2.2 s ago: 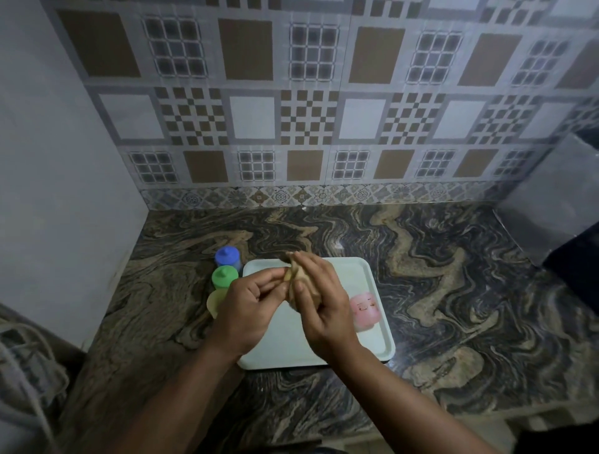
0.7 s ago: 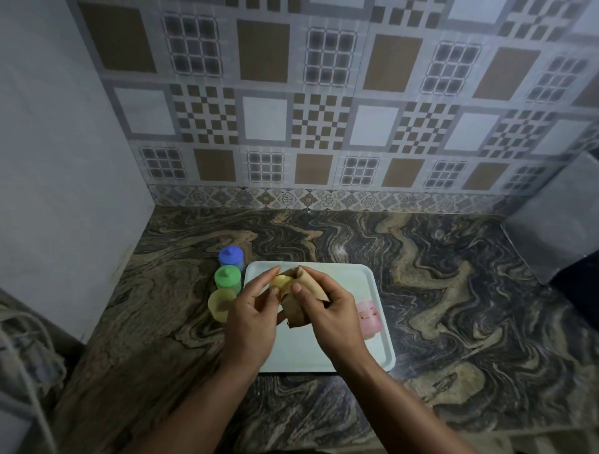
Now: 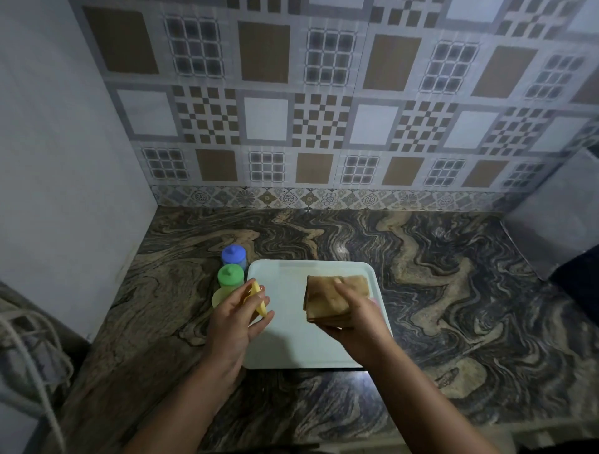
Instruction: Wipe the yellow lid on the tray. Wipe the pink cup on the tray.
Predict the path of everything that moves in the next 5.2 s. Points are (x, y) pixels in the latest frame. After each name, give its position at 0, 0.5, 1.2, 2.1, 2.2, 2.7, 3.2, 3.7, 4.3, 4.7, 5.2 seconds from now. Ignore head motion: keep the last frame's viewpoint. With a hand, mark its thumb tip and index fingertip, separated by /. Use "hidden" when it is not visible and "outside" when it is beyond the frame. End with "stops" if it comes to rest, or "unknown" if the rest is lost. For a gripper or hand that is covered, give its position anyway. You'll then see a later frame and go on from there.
yellow lid: (257, 298) (275, 282) (248, 273) (224, 290) (222, 294) (228, 298) (230, 297) (223, 297) stops
folded brown cloth: (332, 298) (299, 284) (294, 273) (288, 279) (297, 275) (301, 288) (294, 292) (360, 285) (426, 317) (421, 305) (384, 311)
pink cup: (366, 315) (366, 315) (366, 315) (366, 315) (366, 315) (366, 315) (366, 315) (366, 315) (386, 310) (399, 298) (405, 298)
left hand: (262, 296)/(259, 283) (274, 285)/(278, 266) (247, 276)/(250, 256) (240, 299)/(225, 278) (237, 306)/(225, 287) (237, 309)/(230, 292) (239, 309)/(230, 292) (307, 296)/(304, 284) (365, 308)/(368, 310) (369, 301)/(374, 298) (371, 308)/(381, 305)
right hand: (336, 277)/(327, 286) (301, 280)/(289, 281) (306, 260)/(290, 266) (304, 269)/(294, 274) (312, 266)/(301, 270) (316, 276)/(310, 282) (306, 283)/(297, 288) (363, 275)/(359, 281) (438, 320)/(424, 313) (424, 299)/(415, 286) (386, 297)/(378, 295)

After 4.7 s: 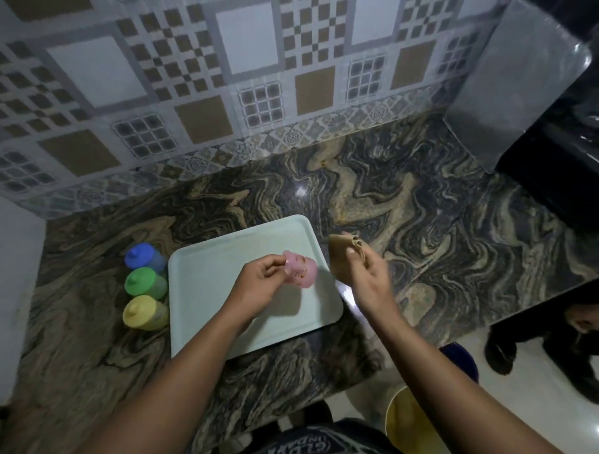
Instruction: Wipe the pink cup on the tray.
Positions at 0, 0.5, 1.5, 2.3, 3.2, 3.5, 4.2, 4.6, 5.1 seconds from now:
folded brown cloth: (343, 257) (298, 281) (244, 298) (183, 324) (164, 338) (162, 345) (141, 323) (169, 349) (198, 294)
pink cup: (299, 270) (283, 285) (169, 333) outside outside outside outside outside (52, 388)
left hand: (289, 268)/(294, 264) (280, 284)/(290, 277) (201, 294)/(208, 283) (133, 327)/(139, 320) (103, 353)/(118, 351) (105, 361)/(117, 348) (83, 384)/(103, 371) (108, 350)/(122, 341) (160, 316)/(172, 310)
right hand: (345, 249)/(333, 237) (296, 266)/(289, 264) (220, 275)/(213, 299) (171, 290)/(161, 309) (133, 305)/(132, 335) (139, 306)/(129, 333) (118, 308)/(127, 325) (150, 300)/(145, 334) (193, 273)/(190, 288)

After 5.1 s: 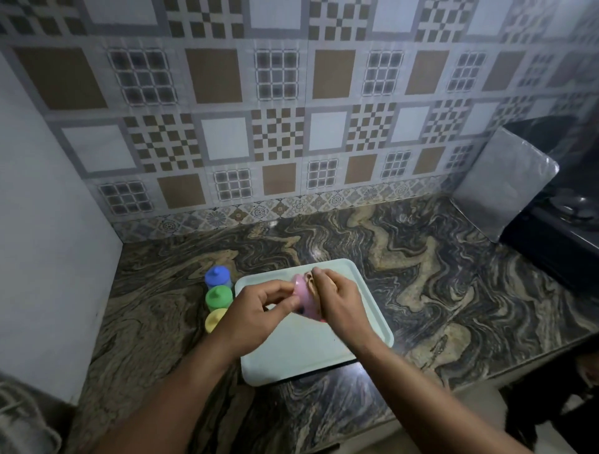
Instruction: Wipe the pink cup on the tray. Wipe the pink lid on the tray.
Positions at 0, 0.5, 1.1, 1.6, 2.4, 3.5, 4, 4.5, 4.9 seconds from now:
folded brown cloth: (315, 288) (345, 279) (356, 289) (358, 290) (347, 274) (302, 286) (312, 301) (363, 299) (396, 317)
pink cup: (304, 296) (323, 275) (338, 291) (320, 272) (313, 274) (264, 308) (218, 363) (215, 354) (215, 354)
left hand: (294, 298)/(305, 293) (327, 287)/(339, 285) (336, 290)/(350, 288) (317, 272)/(325, 268) (314, 278)/(323, 275) (267, 311)/(266, 294) (235, 364)/(223, 350) (273, 335)/(258, 315) (334, 324)/(320, 299)
right hand: (317, 270)/(306, 285) (346, 263)/(328, 264) (347, 262)/(339, 291) (360, 256)/(353, 278) (346, 262)/(329, 272) (316, 269)/(301, 271) (326, 284)/(309, 284) (357, 286)/(352, 290) (398, 300)/(389, 299)

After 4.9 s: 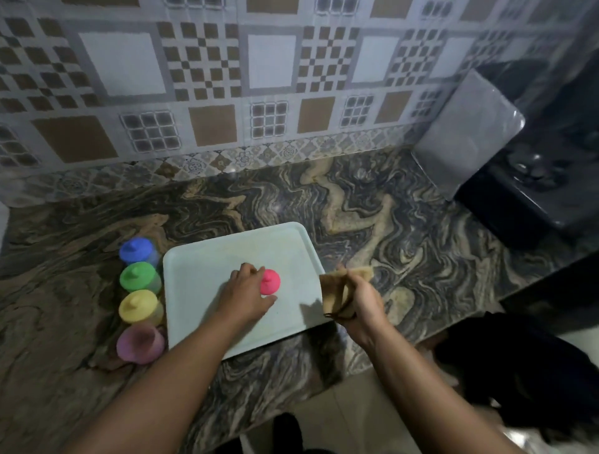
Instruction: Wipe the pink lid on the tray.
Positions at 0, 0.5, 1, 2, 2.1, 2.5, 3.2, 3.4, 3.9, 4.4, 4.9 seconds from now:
folded brown cloth: (341, 291) (321, 299) (312, 289) (228, 289) (216, 291) (210, 293) (204, 302) (211, 295) (193, 300) (197, 300) (181, 308)
bright pink lid: (269, 282) (289, 292) (282, 291) (199, 283) (186, 282) (173, 295) (172, 298) (164, 299) (160, 301) (164, 310) (149, 301)
left hand: (276, 298)/(264, 270) (294, 309)/(290, 275) (290, 309)/(271, 262) (216, 292)/(212, 265) (201, 294)/(198, 269) (177, 303)/(185, 276) (181, 301)/(182, 287) (170, 304)/(171, 288) (176, 306)/(174, 281) (169, 310)/(172, 295) (155, 311)/(162, 295)
right hand: (344, 274)/(335, 273) (325, 282)/(314, 283) (292, 294)/(293, 281) (222, 298)/(220, 264) (219, 303)/(205, 267) (209, 305)/(193, 277) (203, 305)/(187, 284) (205, 298)/(188, 276) (187, 304)/(172, 277) (191, 310)/(184, 279) (189, 321)/(182, 297)

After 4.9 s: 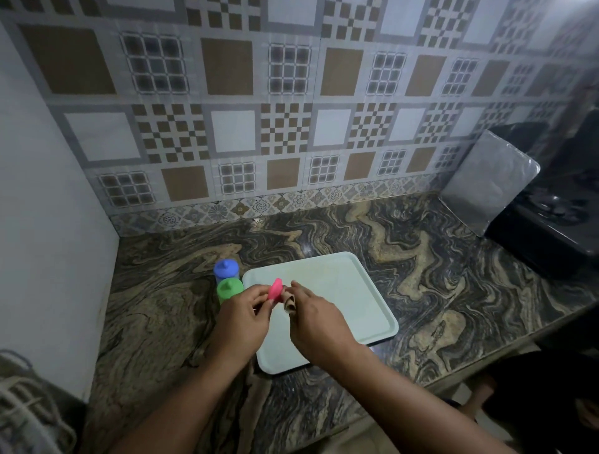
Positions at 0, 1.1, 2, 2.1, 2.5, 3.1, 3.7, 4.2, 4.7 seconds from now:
folded brown cloth: (289, 301) (316, 286) (316, 282) (316, 292) (338, 273) (365, 258) (359, 273) (350, 294) (365, 271)
bright pink lid: (276, 289) (279, 290) (285, 287) (288, 281) (312, 254) (341, 274) (328, 254) (324, 243) (317, 248)
left hand: (271, 302)/(281, 288) (273, 291)/(275, 283) (281, 283)/(283, 280) (289, 285)/(292, 279) (313, 264)/(315, 266) (337, 278)/(342, 276) (333, 259)/(328, 253) (330, 242)/(328, 245) (314, 251)/(317, 250)
right hand: (298, 311)/(287, 295) (315, 288)/(302, 279) (312, 284)/(304, 265) (313, 295)/(305, 271) (327, 269)/(317, 255) (364, 252)/(348, 254) (361, 283)/(354, 251) (360, 308)/(338, 282) (378, 276)/(356, 255)

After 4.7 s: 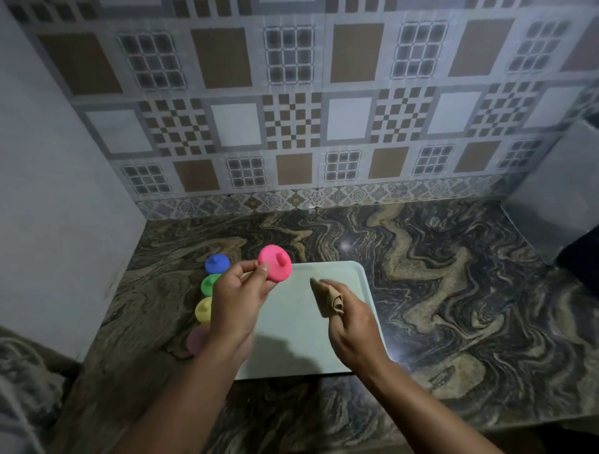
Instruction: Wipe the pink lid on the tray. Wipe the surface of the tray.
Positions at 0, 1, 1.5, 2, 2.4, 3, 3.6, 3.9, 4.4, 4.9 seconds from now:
folded brown cloth: (327, 297) (287, 311) (271, 312) (280, 300) (291, 313) (333, 278) (332, 341) (313, 320) (310, 271) (259, 282)
bright pink lid: (275, 263) (267, 294) (234, 297) (189, 333) (204, 338) (197, 338) stops
left hand: (264, 267)/(266, 267) (248, 296)/(252, 285) (242, 305)/(232, 284) (205, 341)/(189, 324) (209, 352)/(201, 327) (238, 397)/(233, 368) (241, 406)/(235, 374) (238, 408)/(236, 372) stops
right hand: (339, 306)/(321, 276) (286, 292)/(271, 290) (283, 294)/(266, 307) (290, 285)/(282, 289) (300, 298)/(292, 300) (334, 289)/(329, 284) (335, 363)/(329, 338) (324, 323)/(313, 305) (318, 282)/(315, 268) (259, 297)/(254, 282)

